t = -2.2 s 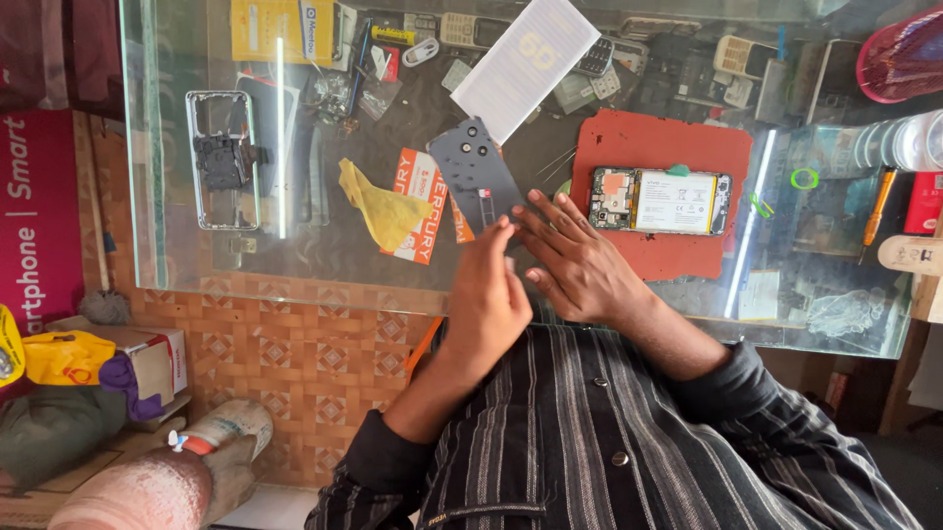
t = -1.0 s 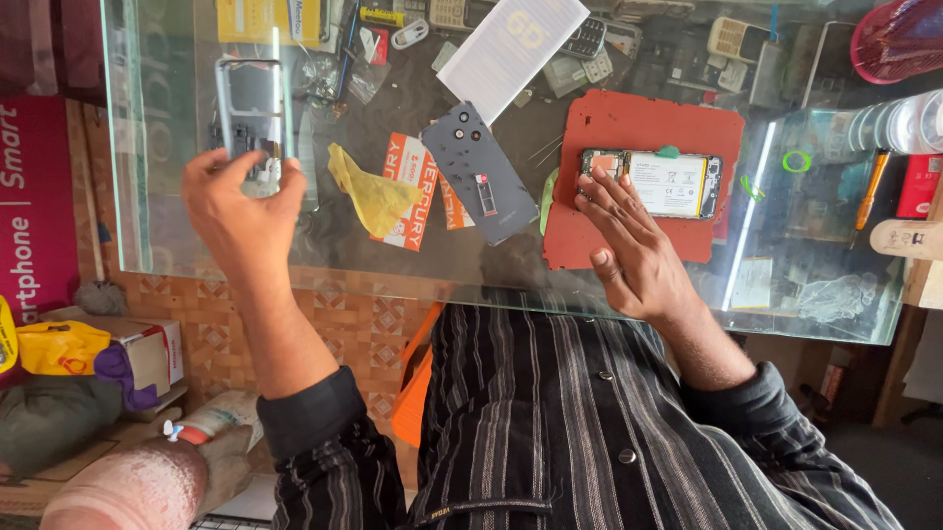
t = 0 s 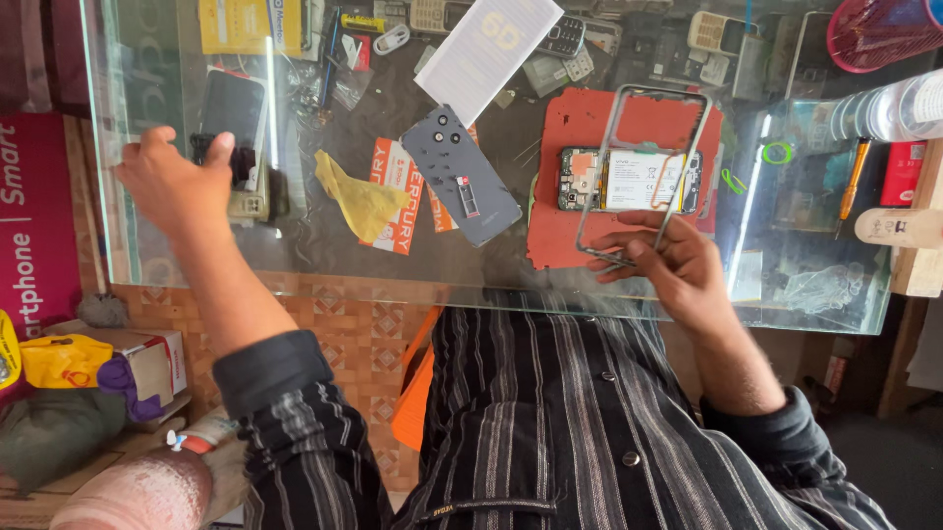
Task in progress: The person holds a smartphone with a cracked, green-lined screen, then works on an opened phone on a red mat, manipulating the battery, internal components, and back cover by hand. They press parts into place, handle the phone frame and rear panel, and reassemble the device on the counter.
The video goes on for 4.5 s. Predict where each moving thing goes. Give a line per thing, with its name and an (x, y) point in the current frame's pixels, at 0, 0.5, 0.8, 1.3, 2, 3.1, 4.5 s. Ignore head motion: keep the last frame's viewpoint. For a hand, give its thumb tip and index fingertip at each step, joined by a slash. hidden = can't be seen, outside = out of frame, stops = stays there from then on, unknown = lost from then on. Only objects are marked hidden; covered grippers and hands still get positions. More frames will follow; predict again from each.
hollow phone frame with pale green edge: (644, 174) (678, 164) (632, 225) (638, 284) (632, 256) (630, 266) (618, 263)
black plastic motherboard cover: (233, 159) (181, 129) (478, 192) hidden hidden hidden (544, 252)
left hand: (229, 137)/(167, 124) (182, 118)/(170, 100) (473, 207)/(475, 168) (554, 276)/(570, 267) (558, 271)/(570, 256) (558, 275)/(582, 255) (548, 273)/(574, 249)
right hand: (634, 245)/(619, 218) (691, 225)/(685, 213) (658, 270)/(646, 241) (730, 249)/(742, 215) (615, 227)/(611, 214) (621, 233)/(599, 212) (630, 236)/(621, 222)

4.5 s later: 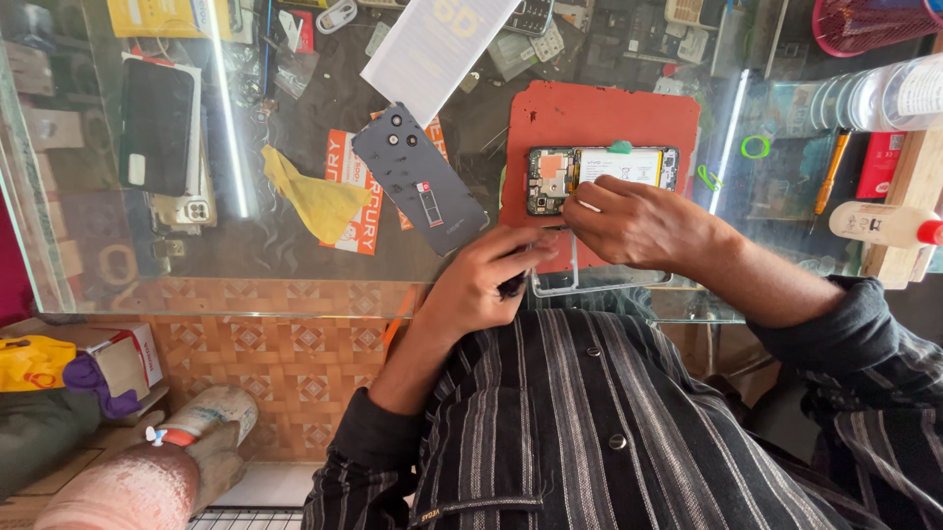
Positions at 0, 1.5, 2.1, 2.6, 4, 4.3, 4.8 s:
black plastic motherboard cover: (511, 284) hidden hidden hidden (535, 226) (543, 228) (560, 214)
left hand: (521, 276)/(547, 252) (548, 204)/(520, 162) (551, 206)/(523, 163) (552, 207)/(522, 162) (547, 174)/(560, 165) (497, 140)/(573, 162) (556, 199)/(553, 170)
right hand: (605, 232)/(595, 218) (587, 225)/(575, 213) (586, 224)/(575, 210) (587, 224)/(574, 210) (583, 244)/(596, 182) (546, 274)/(547, 187) (567, 268)/(576, 159)

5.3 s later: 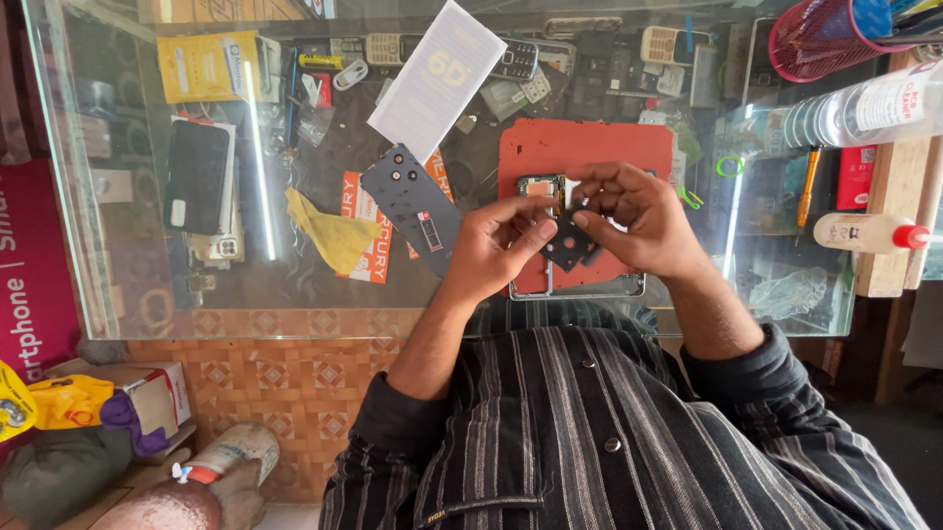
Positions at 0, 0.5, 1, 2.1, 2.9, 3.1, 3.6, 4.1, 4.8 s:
hollow phone frame with pale green edge: (578, 271) (578, 271) (578, 271) (578, 271) (580, 266) (588, 257) (587, 209) stops
black plastic motherboard cover: (570, 238) (546, 206) stops
left hand: (542, 227)/(545, 209) (500, 200)/(499, 188) (526, 224)/(534, 201) (436, 279)/(442, 266) (525, 311)/(512, 291) (536, 283)/(521, 260) (533, 196)/(512, 169) (539, 248)/(523, 180) (534, 246)/(531, 195)
right hand: (582, 223)/(578, 183) (547, 241)/(548, 192) (561, 235)/(550, 203) (681, 252)/(675, 237) (647, 227)/(641, 193) (673, 230)/(668, 191) (626, 254)/(641, 174) (630, 245)/(644, 163) (646, 242)/(651, 162)

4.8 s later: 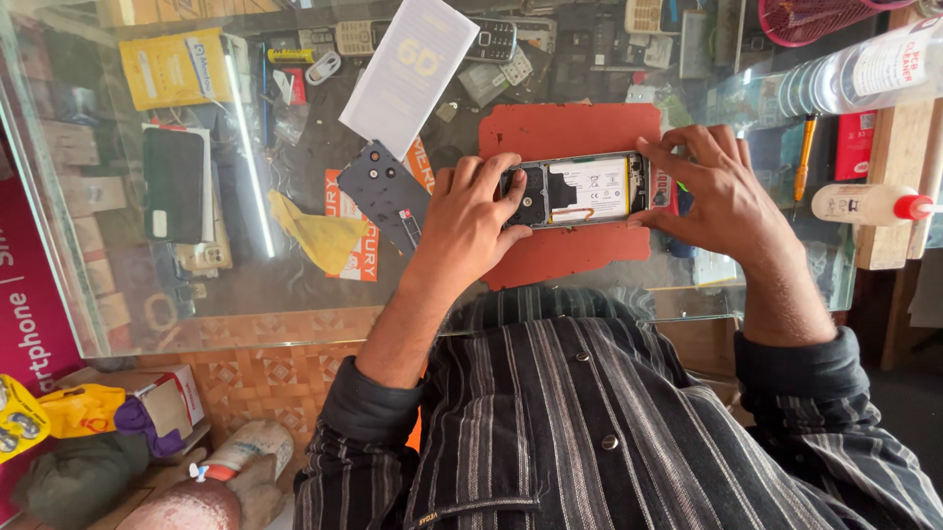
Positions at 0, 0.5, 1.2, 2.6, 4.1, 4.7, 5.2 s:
hollow phone frame with pale green edge: (578, 191) (577, 192) (569, 193) (569, 198) (606, 199) (608, 198) (594, 217)
opened smartphone with exposed battery: (578, 191) (577, 192) (569, 191) (569, 200) (608, 199) (610, 204) (596, 219)
left hand: (524, 236)/(517, 184) (521, 239)/(514, 186) (507, 225)/(517, 177) (548, 213)/(558, 187) (591, 210)/(605, 185) (592, 216)/(595, 189) (577, 224)/(574, 205)
right hand: (639, 225)/(640, 142) (639, 228)/(644, 144) (605, 232)/(596, 169) (588, 206)/(586, 192) (634, 209)/(639, 187) (644, 211)/(653, 188) (607, 225)/(621, 204)

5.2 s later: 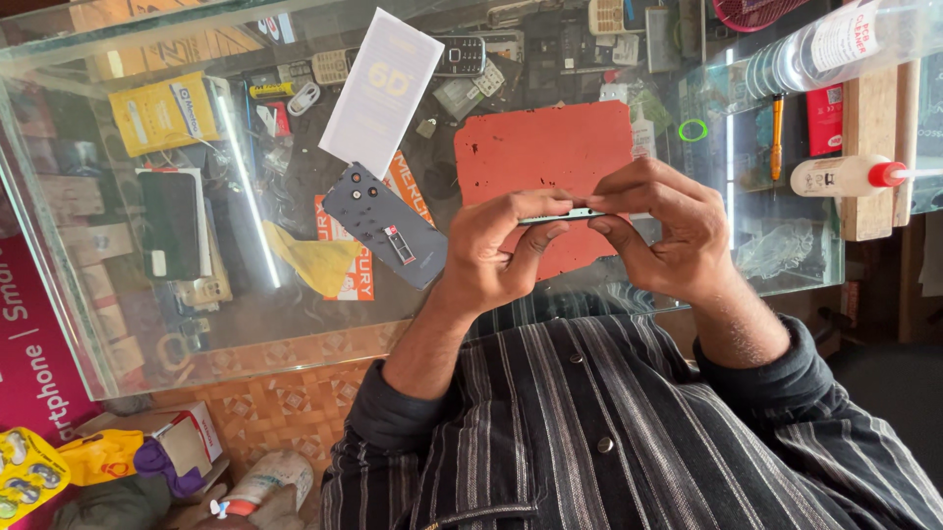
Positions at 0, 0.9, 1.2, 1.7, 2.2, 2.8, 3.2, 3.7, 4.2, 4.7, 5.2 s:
hollow phone frame with pale green edge: (575, 215) (558, 200) (558, 200) (552, 232) (559, 238) (551, 239) (558, 237) (572, 232) (573, 236) (565, 236) (564, 237)
opened smartphone with exposed battery: (575, 216) (558, 202) (558, 202) (552, 226) (556, 232) (550, 234) (557, 230) (573, 227) (573, 232) (565, 231) (564, 233)
orange screwdriver: (776, 140) (776, 140) (776, 140) (776, 140) (776, 140) (776, 140) (776, 140) (776, 140) (759, 112) (657, 227) (641, 227)
left hand: (558, 223)/(552, 205) (539, 206)/(539, 191) (536, 209)/(534, 189) (541, 242)/(530, 226) (544, 247)/(532, 233) (542, 248)/(535, 238) (542, 247)/(534, 237) (541, 245)/(538, 231) (541, 258)/(532, 241) stops
right hand: (587, 222)/(598, 199) (580, 209)/(576, 195) (579, 214)/(572, 189) (582, 230)/(573, 220) (574, 231)/(563, 221) (573, 239)/(569, 230) (565, 225)/(559, 217) (601, 185)/(597, 176) (751, 138)/(771, 134) (638, 236)/(647, 223) (627, 239)/(635, 230)

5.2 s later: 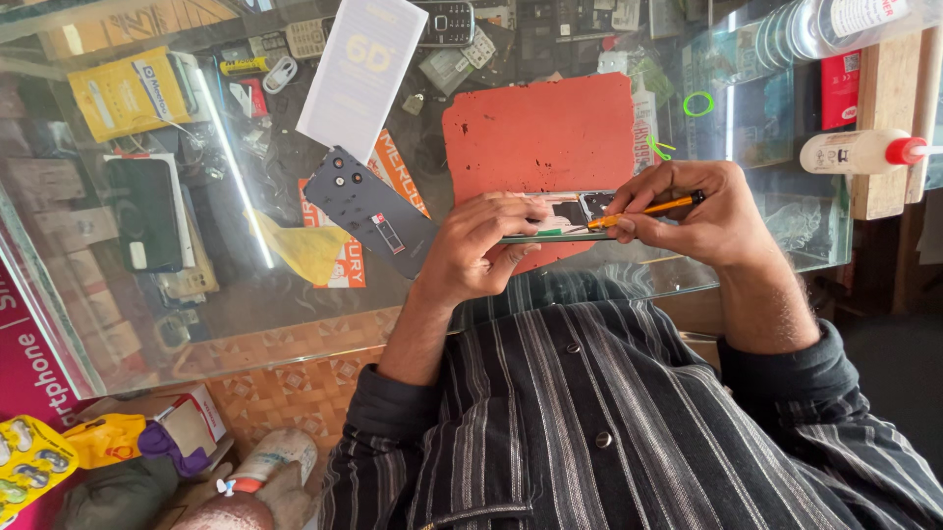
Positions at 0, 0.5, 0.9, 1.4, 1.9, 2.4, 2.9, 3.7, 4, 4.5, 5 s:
hollow phone frame with pale green edge: (561, 222) (560, 224) (559, 224) (556, 222) (572, 223) (565, 204) (566, 191) (572, 184) (564, 191) (569, 193) (567, 199)
opened smartphone with exposed battery: (561, 218) (560, 218) (559, 217) (556, 218) (572, 220) (565, 204) (566, 193) (571, 187) (564, 192) stops
orange screwdriver: (642, 212) (631, 214) (589, 224) (583, 222) (630, 160) (615, 203) (663, 183) (798, 98) stops
left hand: (539, 245)/(530, 231) (541, 246)/(529, 232) (542, 245)/(527, 234) (543, 243)/(523, 232) (539, 242)/(526, 234) (538, 212)/(523, 207) (536, 202)/(520, 192) (530, 198)/(526, 183) (530, 202)/(528, 188) (535, 205)/(531, 190) (532, 212)/(524, 195)
right hand: (627, 222)/(636, 213) (620, 229)/(622, 217) (604, 233)/(601, 219) (597, 223)/(602, 215) (632, 186)/(632, 170) (603, 215)/(600, 197) (629, 188)/(637, 166) (685, 144)/(689, 109) (630, 182)/(630, 169) (619, 191)/(618, 178) (634, 188)/(640, 166)

